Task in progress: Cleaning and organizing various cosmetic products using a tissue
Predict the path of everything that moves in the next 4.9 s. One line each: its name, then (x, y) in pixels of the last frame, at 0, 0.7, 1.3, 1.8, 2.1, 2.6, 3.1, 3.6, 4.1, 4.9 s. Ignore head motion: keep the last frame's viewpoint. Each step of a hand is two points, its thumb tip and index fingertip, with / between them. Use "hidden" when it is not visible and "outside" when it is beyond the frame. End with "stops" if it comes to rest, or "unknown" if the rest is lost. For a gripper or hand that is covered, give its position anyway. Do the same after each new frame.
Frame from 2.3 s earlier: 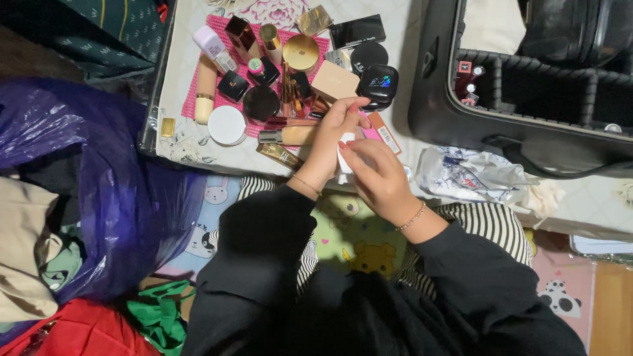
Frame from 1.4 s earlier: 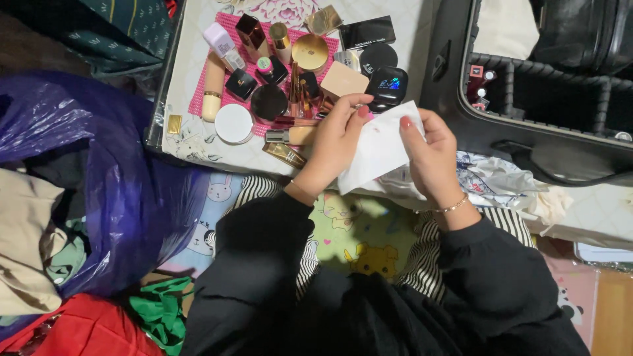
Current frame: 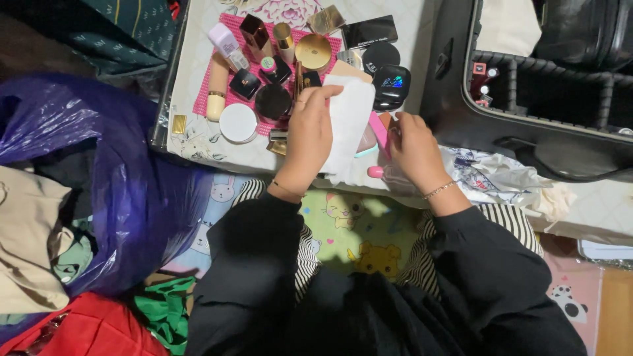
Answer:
white tissue: (348, 124) (352, 107) (393, 127) (379, 130) (370, 182) (375, 121) (376, 121) (378, 121) (382, 123) (386, 105)
small clear bottle with pink cap: (390, 176) (388, 161) (397, 143) (390, 146) (388, 151) (383, 143) (383, 142) (382, 144) (385, 146) (412, 127)
left hand: (326, 101)/(341, 90) (338, 97)/(343, 82) (400, 170)/(390, 150) (384, 168)/(376, 148) (392, 169)/(385, 155) (384, 158)/(373, 134) (386, 157)/(374, 133) (388, 155)/(374, 134) (390, 160)/(378, 136) (378, 129)/(393, 113)
right hand: (392, 136)/(397, 117) (383, 168)/(385, 152) (411, 139)/(416, 118) (411, 132)/(405, 125) (409, 144)/(400, 135) (413, 139)/(398, 115) (406, 135)/(396, 110) (406, 134)/(398, 113) (431, 122)/(421, 105) (380, 137)/(406, 109)

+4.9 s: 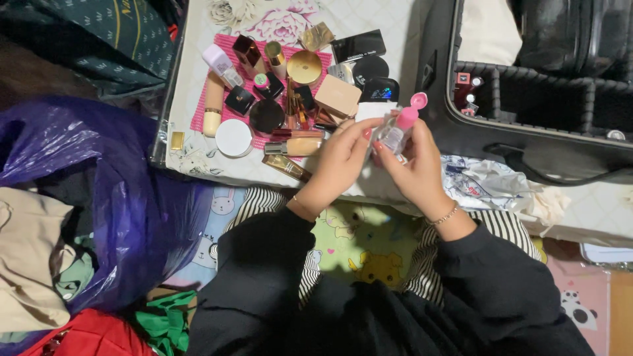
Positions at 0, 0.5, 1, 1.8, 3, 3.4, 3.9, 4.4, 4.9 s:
white tissue: (372, 115) (355, 167) (352, 168) (351, 171) (350, 161) (351, 163) (351, 151) (352, 155) (356, 143)
small clear bottle with pink cap: (395, 135) (381, 133) (378, 133) (377, 131) (380, 131) (376, 134) (389, 140) (379, 145) (408, 145)
left hand: (366, 138)/(379, 122) (351, 131)/(343, 102) (354, 133)/(356, 114) (351, 139)/(350, 110) (345, 134)/(337, 102) (345, 134)/(333, 102) (341, 128)/(334, 103) (350, 132)/(345, 105) (345, 119)/(339, 93)
right hand: (367, 145)/(391, 117) (392, 143)/(380, 118) (394, 137)/(377, 117) (391, 133)/(373, 117) (387, 141)/(375, 114) (384, 146)/(372, 119) (373, 142)/(386, 128) (370, 151)/(369, 120) (394, 147)/(409, 124)

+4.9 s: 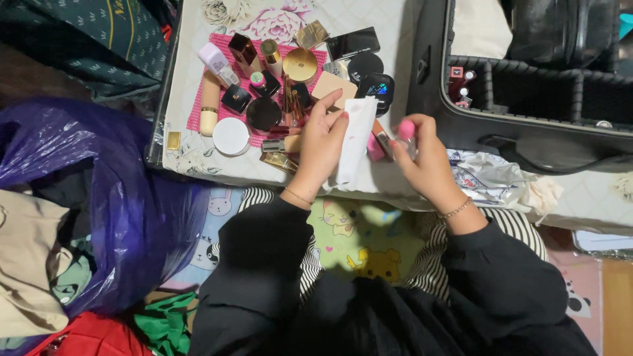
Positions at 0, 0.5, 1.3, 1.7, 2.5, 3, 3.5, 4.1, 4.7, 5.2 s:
white tissue: (355, 140) (364, 142) (405, 171) (457, 163) (525, 153) (526, 147) (465, 143) (352, 146) (360, 143) (368, 143)
small clear bottle with pink cap: (407, 142) (419, 150) hidden hidden (417, 151) stops
rose-pink lip tube with white end: (455, 82) (455, 82) (455, 82) (455, 82) hidden hidden (382, 123) (352, 169) hidden hidden
left hand: (344, 117)/(338, 91) (354, 119)/(352, 93) (394, 134)/(391, 96) (432, 128)/(435, 86) (468, 81)/(480, 83) (482, 82)/(483, 75) (385, 83)/(388, 66) (336, 119)/(354, 107) (337, 114)/(351, 105) (337, 115)/(348, 104)
right hand: (393, 145)/(407, 121) (406, 144)/(423, 130) (418, 147)/(444, 110) (472, 138)/(489, 111) (547, 122)/(564, 102) (549, 118)/(565, 100) (470, 129)/(483, 118) (363, 157)/(341, 130) (356, 164)/(345, 133) (358, 165)/(347, 134)

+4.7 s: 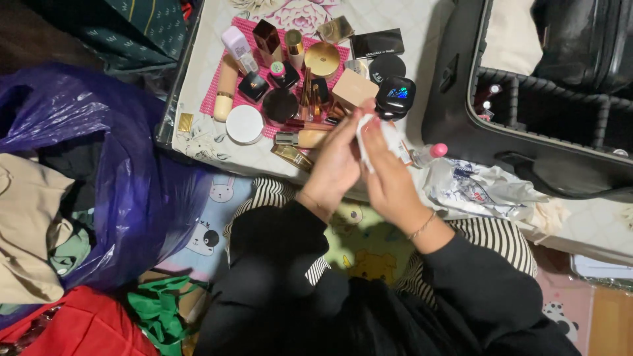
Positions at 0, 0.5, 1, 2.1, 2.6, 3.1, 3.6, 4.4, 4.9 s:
white tissue: (376, 141) (384, 143) (357, 183) (375, 162) (379, 163) (370, 170) (376, 167) (351, 180) (365, 175)
rose-pink lip tube with white end: hidden hidden (357, 122) (361, 137) (361, 137) (356, 143) (356, 142) (357, 137) (363, 140)
left hand: (355, 110)/(369, 103) (354, 111)/(366, 101) (351, 105)/(348, 84) (357, 121)/(372, 102) (358, 117)/(376, 97) (356, 118)/(374, 99) (356, 118)/(371, 101) (351, 113)/(357, 96) (360, 121)/(365, 104)
right hand: (369, 162)/(363, 130) (370, 163)/(364, 131) (376, 167)/(375, 141) (372, 184)/(346, 158) (371, 182)/(349, 159) (367, 196)/(340, 175) (366, 195)/(341, 174) (362, 188)/(343, 165) (370, 189)/(345, 168)

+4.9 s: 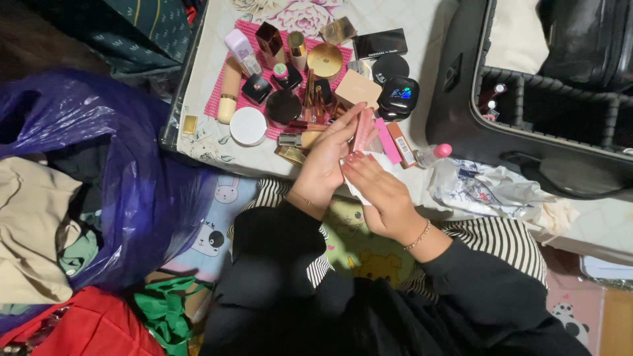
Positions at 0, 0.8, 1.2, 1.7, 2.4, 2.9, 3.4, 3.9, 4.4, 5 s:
white tissue: (362, 174) (363, 152) (369, 146) (370, 169) (376, 181) (384, 185) (393, 159) (390, 139) (396, 152) (377, 132)
rose-pink lip tube with white end: (360, 138) (353, 157) (356, 158) (351, 134) (374, 132) (389, 146) (361, 133) (373, 169) (368, 162) (359, 161)
left hand: (357, 120)/(362, 102) (356, 125)/(363, 106) (361, 126)/(370, 109) (334, 110)/(338, 94) (380, 132)/(375, 108) (405, 148)/(401, 126) (361, 118)/(359, 90) (377, 138)/(389, 131) (375, 128)/(385, 123) (360, 127)/(378, 117)
right hand: (367, 188)/(342, 168) (378, 160)/(359, 139) (381, 155)/(362, 131) (355, 169)/(361, 140) (391, 143)/(381, 143) (391, 147)/(388, 145) (407, 133)/(407, 135) (393, 153)/(390, 119) (407, 140)/(398, 128) (380, 149)/(372, 116)

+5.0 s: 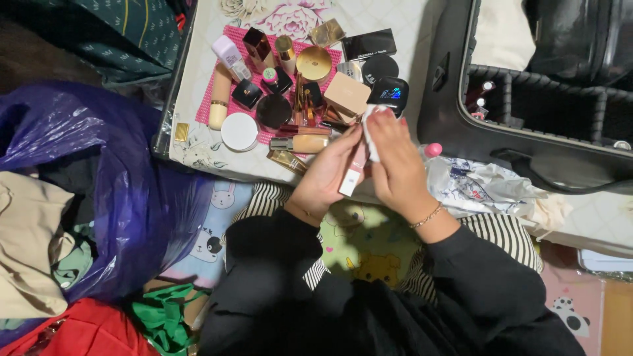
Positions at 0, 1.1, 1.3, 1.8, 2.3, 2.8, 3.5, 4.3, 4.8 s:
white tissue: (372, 133) (430, 167) (459, 167) (475, 173) (488, 175) (539, 174) (555, 168) (546, 166) (488, 156)
rose-pink lip tube with white end: (356, 163) (374, 139) (395, 145) (401, 148) (397, 154) (425, 153) stops
dark mauve lip tube with white end: hidden hidden hidden (471, 87) (471, 87) (471, 87) (491, 94) (522, 104) (405, 145)
left hand: (356, 129)/(374, 119) (371, 118)/(366, 97) (401, 141)/(391, 110) (404, 138)/(400, 116) (403, 133)/(389, 116) (421, 128)/(416, 123) (473, 95)/(483, 103) (512, 99)/(523, 81) (408, 94)/(425, 87)
right hand: (376, 151)/(366, 118) (470, 144)/(465, 129) (502, 146)/(500, 131) (519, 153)/(517, 140) (537, 159)/(533, 144) (588, 160)/(589, 144) (615, 147)/(608, 137) (603, 146)/(600, 131) (548, 145)/(542, 136)

